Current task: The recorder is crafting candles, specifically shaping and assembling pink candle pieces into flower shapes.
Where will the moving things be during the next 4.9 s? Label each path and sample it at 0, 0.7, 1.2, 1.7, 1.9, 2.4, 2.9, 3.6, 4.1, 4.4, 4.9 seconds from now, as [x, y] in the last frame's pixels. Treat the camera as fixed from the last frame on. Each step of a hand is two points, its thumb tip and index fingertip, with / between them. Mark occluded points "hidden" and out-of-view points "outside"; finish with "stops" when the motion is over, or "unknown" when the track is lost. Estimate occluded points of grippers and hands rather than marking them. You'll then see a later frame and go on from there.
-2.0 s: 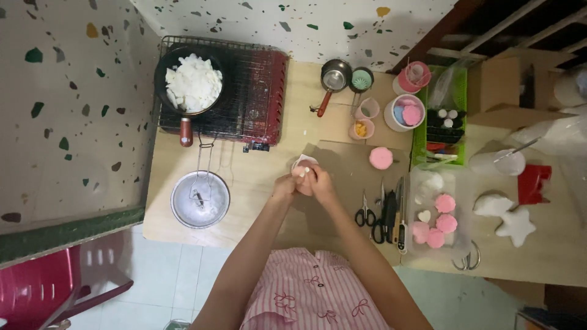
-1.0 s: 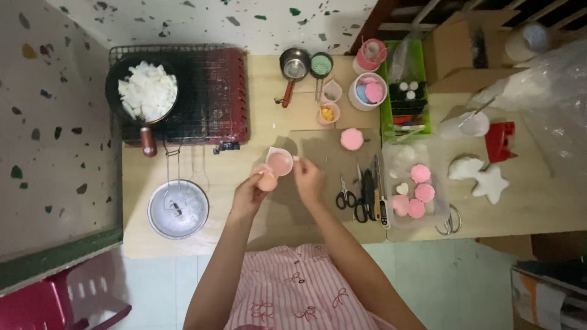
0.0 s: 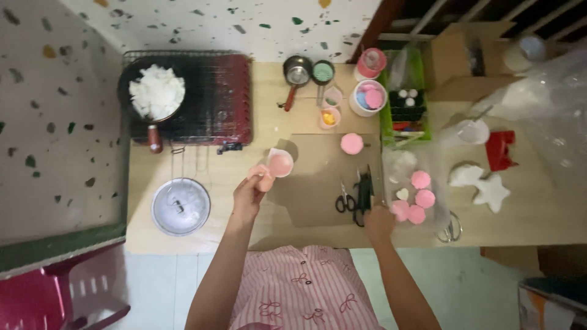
peach-pink flower candle: [262, 179] [270, 171] [271, 170] [271, 171] [270, 170] [273, 172] [273, 172] [275, 174] [276, 172] [271, 175] [272, 190]
wooden-handled knife: [372, 192] [291, 193] [288, 184] [290, 185] [288, 187] [289, 183] [297, 186] [293, 192] [301, 189] [338, 194] hidden
left hand: [258, 175]/[261, 170] [269, 168]/[269, 165] [271, 169]/[270, 167] [269, 170]/[269, 166] [268, 169]/[268, 167] [269, 174]/[270, 168] [270, 177]/[271, 168] [271, 172]/[270, 170] [273, 174]/[270, 169] [269, 180]/[266, 174] [276, 206]/[276, 196]
right hand: [368, 211]/[377, 209] [298, 201]/[297, 194] [297, 194]/[298, 192] [300, 193]/[301, 192] [296, 195]/[298, 194] [296, 190]/[298, 195] [304, 192]/[305, 194] [300, 197]/[302, 196] [308, 195]/[309, 192] [334, 211]/[337, 210] [325, 171]/[324, 167]

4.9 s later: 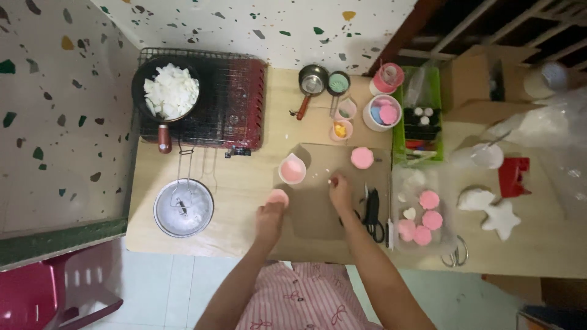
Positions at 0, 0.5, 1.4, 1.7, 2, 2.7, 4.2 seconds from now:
peach-pink flower candle: [278, 199] [282, 200] [293, 207] [322, 177] [324, 158] [342, 187] [342, 187]
left hand: [280, 215]/[282, 205] [267, 210]/[266, 202] [297, 209]/[286, 204] [318, 188]/[321, 178] [318, 161]/[314, 160] [315, 178]/[311, 173] [300, 182]/[295, 182]
right hand: [333, 183]/[332, 179] [330, 171]/[330, 169] [322, 211]/[324, 210] [356, 240]/[357, 235] [363, 234]/[365, 232] [368, 238]/[368, 234] [403, 71]/[402, 77]

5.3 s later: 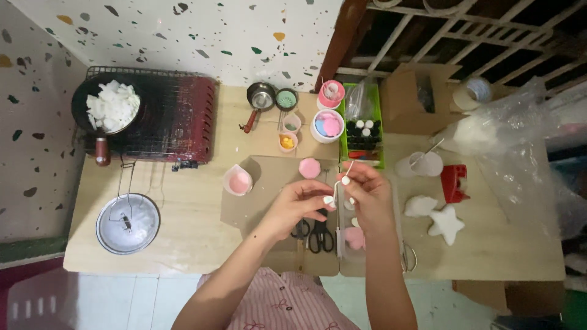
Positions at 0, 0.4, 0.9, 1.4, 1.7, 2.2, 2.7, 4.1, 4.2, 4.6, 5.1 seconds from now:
white candle wick: [341, 181] [341, 200] [342, 211] [330, 178] [358, 88] hidden hidden hidden hidden hidden hidden
white candle wick: hidden hidden hidden hidden hidden hidden hidden [260, 112] [257, 114] [265, 122] [268, 129]
left hand: [325, 199]/[331, 191] [329, 216]/[334, 209] [329, 232]/[334, 223] [308, 195]/[308, 180] [271, 171]/[273, 165] [250, 139]/[263, 146] [248, 145]/[260, 153] [248, 114]/[271, 115] [252, 117]/[270, 119] [265, 128]/[275, 130] [269, 135]/[275, 131]
right hand: [344, 181]/[346, 165] [347, 193]/[345, 191] [347, 204]/[347, 201] [343, 170]/[341, 168] [357, 94]/[357, 91] [332, 82]/[332, 78] [342, 77]/[342, 77] [304, 113]/[306, 112] [304, 108]/[304, 107] [351, 92]/[354, 96] [346, 94]/[350, 95]

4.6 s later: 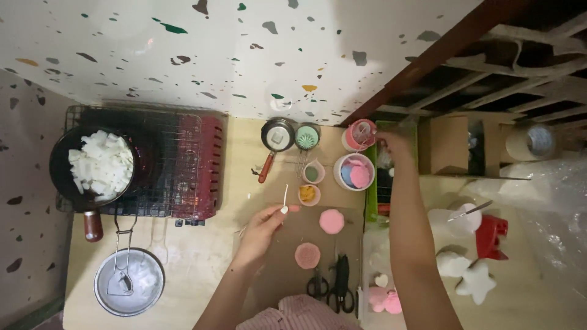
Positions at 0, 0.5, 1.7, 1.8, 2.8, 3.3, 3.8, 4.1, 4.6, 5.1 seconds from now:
small black scissors: [317, 283] [317, 283] [317, 283] [317, 283] [316, 278] [334, 311] outside outside outside outside
white candle wick: [285, 202] [288, 207] [294, 265] [294, 271] [290, 299] [299, 313] [309, 318] [308, 317] [304, 324] outside
left hand: [286, 213]/[297, 211] [289, 216]/[295, 208] [295, 277]/[297, 259] [294, 282]/[297, 265] [286, 316]/[293, 295] outside/[294, 295] [290, 329]/[294, 290] [290, 327]/[293, 289] [285, 322]/[296, 299] outside
right hand: [377, 132]/[382, 136] [373, 138]/[377, 138] [336, 314]/[335, 307] [335, 313]/[335, 306] [310, 279]/[319, 277] [342, 312]/[336, 309] outside outside outside outside

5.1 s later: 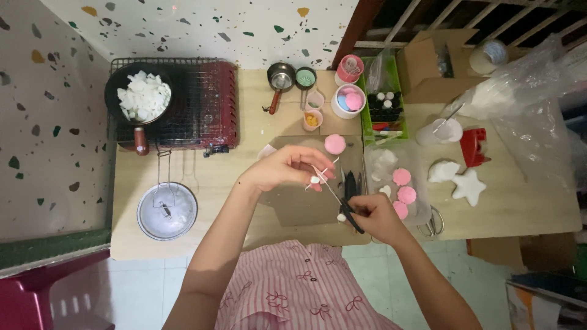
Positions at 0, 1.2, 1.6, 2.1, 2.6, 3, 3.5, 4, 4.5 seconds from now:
small black scissors: [341, 204] [340, 206] [339, 206] [338, 204] [345, 193] [332, 191] [336, 185] stops
white candle wick: [322, 173] [320, 177] [319, 176] [317, 177] [297, 169] [303, 168] [320, 130] [310, 97] [306, 105]
left hand: [314, 183]/[330, 168] [311, 187]/[331, 168] [309, 187]/[328, 161] [310, 190]/[330, 168] [296, 167]/[295, 137] [303, 166]/[295, 141] [320, 130]/[308, 113] [305, 94]/[305, 88] [302, 104]/[304, 101]
right hand: [344, 216]/[358, 219] [344, 219]/[351, 222] [342, 218]/[357, 221] [339, 219]/[351, 220] [347, 192]/[348, 198] [329, 194]/[334, 195] [326, 142]/[323, 139] [367, 57]/[369, 54] [354, 67]/[353, 63]

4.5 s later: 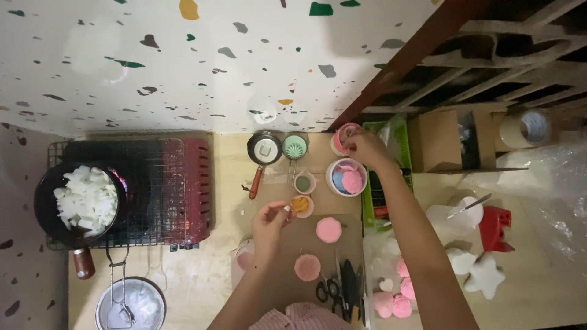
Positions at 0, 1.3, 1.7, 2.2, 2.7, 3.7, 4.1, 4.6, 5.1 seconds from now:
small black scissors: [326, 288] [326, 288] [326, 288] [320, 282] [338, 324] outside outside [325, 296] [321, 296]
white candle wick with metal tab: hidden [337, 217] [332, 288] [307, 302] [301, 310] [305, 329] outside [270, 287] [291, 268]
left hand: [284, 210]/[286, 205] [296, 241]/[297, 236] [320, 297]/[327, 294] [299, 316]/[306, 305] [294, 317]/[298, 308] outside/[296, 327] outside [266, 287]/[262, 260] [285, 265]/[278, 239]
right hand: [347, 153]/[346, 147] [358, 208]/[356, 202] [347, 272]/[343, 266] [316, 289]/[328, 281] outside/[343, 317] outside outside [324, 298]/[331, 299] [322, 284]/[324, 284]

